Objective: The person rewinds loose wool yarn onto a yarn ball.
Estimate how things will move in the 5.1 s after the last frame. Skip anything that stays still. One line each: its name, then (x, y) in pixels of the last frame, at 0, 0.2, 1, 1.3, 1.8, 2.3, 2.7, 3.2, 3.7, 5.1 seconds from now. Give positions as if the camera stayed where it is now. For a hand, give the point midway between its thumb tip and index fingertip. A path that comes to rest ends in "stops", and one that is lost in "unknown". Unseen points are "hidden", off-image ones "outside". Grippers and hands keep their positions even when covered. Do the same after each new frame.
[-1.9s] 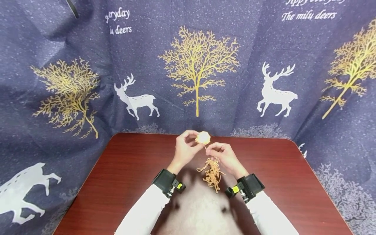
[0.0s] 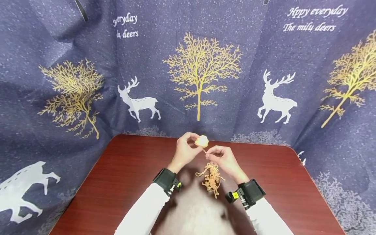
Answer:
pale yellow yarn ball: (202, 141) (201, 152) (211, 154) (205, 142) (199, 145) (211, 167) (211, 154) (200, 140) (204, 156) (203, 148)
left hand: (200, 143) (201, 153) (208, 155) (202, 144) (198, 147) (208, 167) (208, 155) (199, 142) (203, 159) (201, 150)
right hand: (206, 156) (208, 152) (208, 147) (205, 154) (208, 159) (215, 145) (210, 149) (205, 157) (211, 146) (208, 153)

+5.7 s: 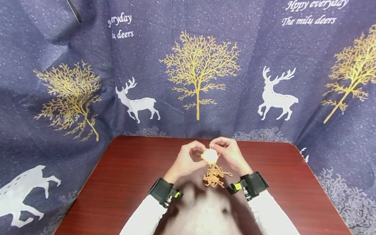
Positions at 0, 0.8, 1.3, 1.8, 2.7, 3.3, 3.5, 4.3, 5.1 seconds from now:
pale yellow yarn ball: (210, 156) (200, 144) (199, 145) (200, 151) (210, 165) (191, 142) (187, 136) (197, 147) (210, 161)
tangle of loose orange yarn: (214, 176) (214, 176) (214, 177) (215, 177) (215, 180) (213, 177) (213, 177) (216, 191) (215, 186)
left hand: (207, 158) (196, 147) (197, 148) (201, 151) (209, 166) (189, 143) (185, 137) (195, 149) (210, 164)
right hand: (210, 145) (206, 158) (204, 158) (206, 156) (210, 147) (213, 157) (209, 163) (212, 151) (208, 144)

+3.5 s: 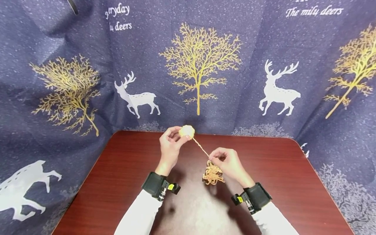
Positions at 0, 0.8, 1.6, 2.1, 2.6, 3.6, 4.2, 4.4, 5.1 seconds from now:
pale yellow yarn ball: (187, 132) (197, 143) (210, 157) (201, 140) (201, 146) (203, 144) (201, 151) (206, 158) (205, 148)
tangle of loose orange yarn: (213, 173) (216, 187) (215, 181) (215, 180) (213, 179) (212, 171) (214, 172) (216, 170) (211, 169)
left hand: (185, 133) (195, 145) (210, 160) (200, 143) (201, 149) (202, 147) (201, 153) (205, 159) (203, 150)
right hand: (210, 159) (212, 147) (209, 140) (203, 152) (206, 152) (206, 149) (208, 153) (209, 148) (207, 149)

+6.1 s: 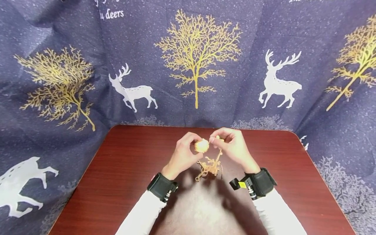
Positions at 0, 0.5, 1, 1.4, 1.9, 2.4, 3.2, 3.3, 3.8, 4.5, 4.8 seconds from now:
pale yellow yarn ball: (201, 146) (209, 151) (198, 133) (197, 134) (205, 152) (209, 150) (200, 143) (203, 149) (215, 160) (201, 138) (201, 140)
left hand: (201, 148) (207, 153) (197, 136) (196, 137) (205, 154) (207, 152) (199, 146) (201, 151) (215, 162) (201, 140) (199, 142)
right hand: (211, 139) (210, 135) (204, 147) (204, 150) (210, 139) (208, 141) (211, 151) (211, 150) (212, 139) (208, 152) (208, 156)

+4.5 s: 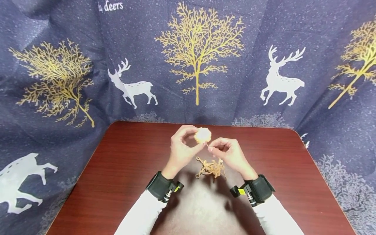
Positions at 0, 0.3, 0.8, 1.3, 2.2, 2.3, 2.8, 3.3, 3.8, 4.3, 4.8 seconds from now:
pale yellow yarn ball: (203, 136) (202, 137) (209, 149) (209, 144) (200, 136) (201, 139) (208, 150) (206, 142) (198, 131) (201, 141) (209, 150)
tangle of loose orange yarn: (211, 168) (212, 169) (212, 165) (211, 164) (208, 166) (209, 165) (209, 161) (208, 161) (207, 163) (210, 163) (209, 168)
left hand: (202, 138) (200, 140) (208, 151) (208, 147) (198, 139) (199, 141) (206, 151) (204, 145) (197, 134) (201, 144) (207, 152)
right hand: (209, 150) (209, 153) (211, 140) (209, 132) (206, 150) (207, 148) (211, 135) (206, 137) (202, 144) (207, 141) (207, 134)

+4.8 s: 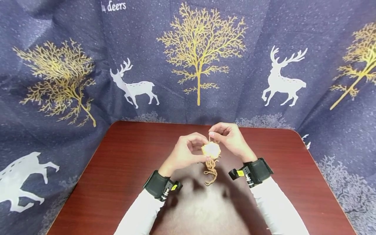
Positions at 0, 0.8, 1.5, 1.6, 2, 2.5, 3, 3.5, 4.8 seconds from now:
pale yellow yarn ball: (211, 150) (196, 129) (208, 155) (211, 156) (207, 143) (202, 137) (201, 135) (201, 134) (208, 146)
left hand: (209, 152) (195, 132) (208, 156) (211, 158) (205, 146) (201, 140) (201, 137) (201, 136) (205, 148)
right hand: (209, 134) (207, 148) (211, 137) (212, 134) (208, 139) (206, 146) (207, 145) (207, 147) (209, 139)

